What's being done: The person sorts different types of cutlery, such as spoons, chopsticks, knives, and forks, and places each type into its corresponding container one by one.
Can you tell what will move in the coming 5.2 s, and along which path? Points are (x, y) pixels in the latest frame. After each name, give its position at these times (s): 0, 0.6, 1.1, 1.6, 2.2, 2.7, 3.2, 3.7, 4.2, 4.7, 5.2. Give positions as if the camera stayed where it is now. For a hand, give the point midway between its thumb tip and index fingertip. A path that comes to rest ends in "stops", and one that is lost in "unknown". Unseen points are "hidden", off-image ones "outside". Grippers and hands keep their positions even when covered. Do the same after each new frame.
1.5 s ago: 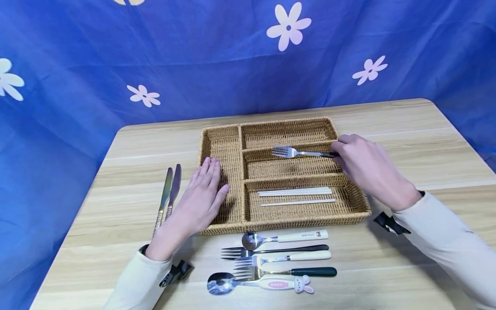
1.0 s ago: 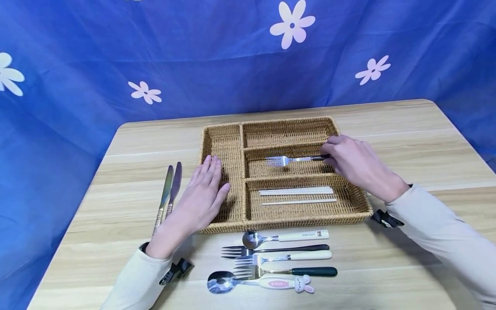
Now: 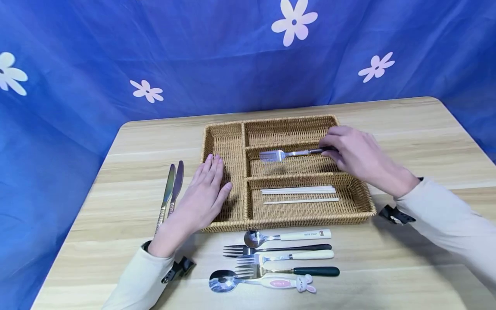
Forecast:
fork with dark brown handle: (301, 152) (284, 146) (289, 156) (295, 160) stops
spoon with white handle: (288, 237) (288, 237) (288, 237) (288, 237) (288, 237) (288, 237) (287, 237) (288, 239) (289, 241) (290, 240) (294, 228)
right hand: (308, 151) (290, 145) (297, 152) (306, 156) (303, 162) (317, 238) (310, 242) (307, 244) (306, 246) (306, 246) (310, 236)

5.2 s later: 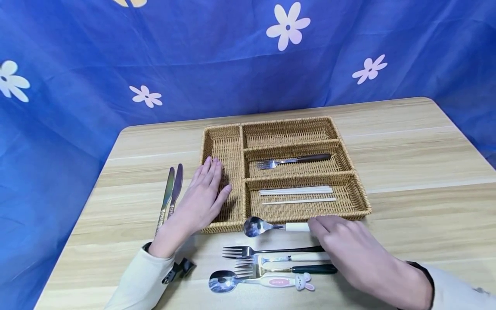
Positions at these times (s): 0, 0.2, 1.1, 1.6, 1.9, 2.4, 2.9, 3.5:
spoon with white handle: (292, 226) (292, 218) (285, 135) (278, 131) (284, 131) (279, 137) stops
right hand: (308, 233) (309, 220) (291, 138) (285, 132) (287, 133) (278, 138) (283, 133) unknown

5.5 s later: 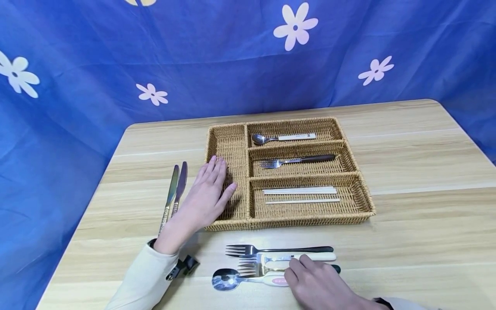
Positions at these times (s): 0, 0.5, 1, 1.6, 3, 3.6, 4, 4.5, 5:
spoon with pink bunny handle: (264, 280) (265, 280) (266, 282) (265, 284) (296, 164) (303, 137) (280, 122) (289, 131) (289, 141)
right hand: (287, 279) (289, 279) (287, 282) (288, 283) (318, 166) (319, 138) (299, 122) (304, 129) (303, 136)

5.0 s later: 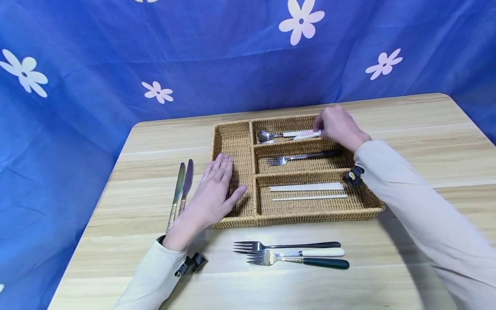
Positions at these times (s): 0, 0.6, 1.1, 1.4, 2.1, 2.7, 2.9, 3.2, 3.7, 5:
gold fork with green handle: (298, 260) (298, 260) (298, 260) (298, 260) (298, 260) (298, 264) (297, 269) (296, 254) (305, 215) (310, 159)
right hand: (309, 132) (312, 134) (310, 132) (321, 144) (308, 251) (313, 268) (308, 268) (306, 256) (312, 221) (316, 163)

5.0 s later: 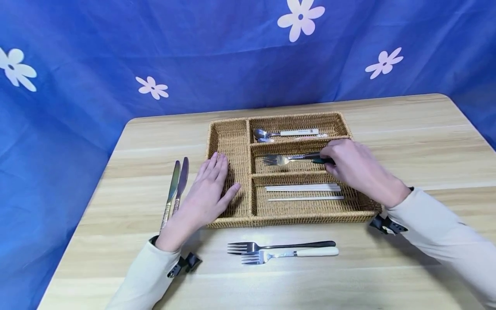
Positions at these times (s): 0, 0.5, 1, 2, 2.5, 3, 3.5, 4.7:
gold fork with green handle: (308, 159) (317, 148) (292, 137) (302, 171) (304, 170) (304, 170) (304, 170) hidden
fork with white handle: (291, 253) (291, 253) (291, 253) (291, 253) (291, 253) (291, 253) (290, 256) (305, 163)
right hand: (313, 163) (321, 150) (298, 143) (313, 168) (306, 165) (306, 234) (306, 259) (314, 166)

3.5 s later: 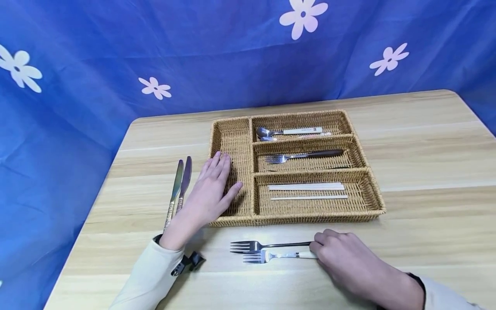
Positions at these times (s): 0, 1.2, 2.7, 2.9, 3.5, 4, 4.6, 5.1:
fork with white handle: (293, 255) (308, 162) (303, 164) stops
right hand: (308, 258) (317, 165) (309, 166) (309, 165) (315, 204) (293, 248) (282, 248) (280, 250)

